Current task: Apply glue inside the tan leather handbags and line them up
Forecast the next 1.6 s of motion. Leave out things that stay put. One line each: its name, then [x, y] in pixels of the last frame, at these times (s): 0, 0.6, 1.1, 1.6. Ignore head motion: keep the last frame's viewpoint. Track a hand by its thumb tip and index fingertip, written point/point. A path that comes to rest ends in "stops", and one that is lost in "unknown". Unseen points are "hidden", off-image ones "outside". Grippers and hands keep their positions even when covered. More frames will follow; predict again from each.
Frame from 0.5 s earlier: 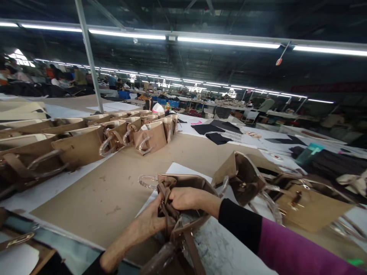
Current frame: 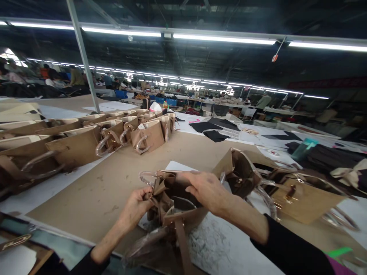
tan leather handbag: [179, 210] [159, 208] [166, 212] [168, 229]
left hand: [157, 204]/[156, 203] [140, 186]/[140, 188] [139, 177]/[135, 158] [177, 190]/[166, 186]
right hand: [189, 193]/[179, 181] [213, 198]/[209, 204] [189, 184]/[187, 189] [196, 198]/[193, 206]

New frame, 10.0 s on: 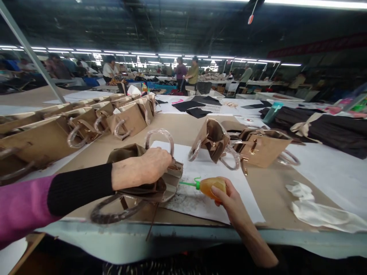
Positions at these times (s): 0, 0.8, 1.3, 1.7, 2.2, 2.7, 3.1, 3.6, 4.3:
tan leather handbag: [146, 177] [149, 176] [147, 187] [147, 188] [146, 190] stops
amber glue bottle with green nozzle: [212, 187] [204, 180] [205, 182] [204, 185] [202, 190] [201, 191] [199, 196] [196, 208] [199, 215]
left hand: [163, 168]/[164, 169] [167, 169]/[163, 166] [160, 179]/[160, 177] [161, 180]/[161, 176] [160, 181]/[159, 179] stops
right hand: [214, 187]/[215, 180] [205, 178]/[208, 172] [205, 179]/[208, 175] [204, 182]/[206, 178] [203, 185]/[204, 185] [202, 187]/[203, 187] [200, 193]/[200, 193] [198, 203]/[196, 202] [201, 206]/[198, 209]

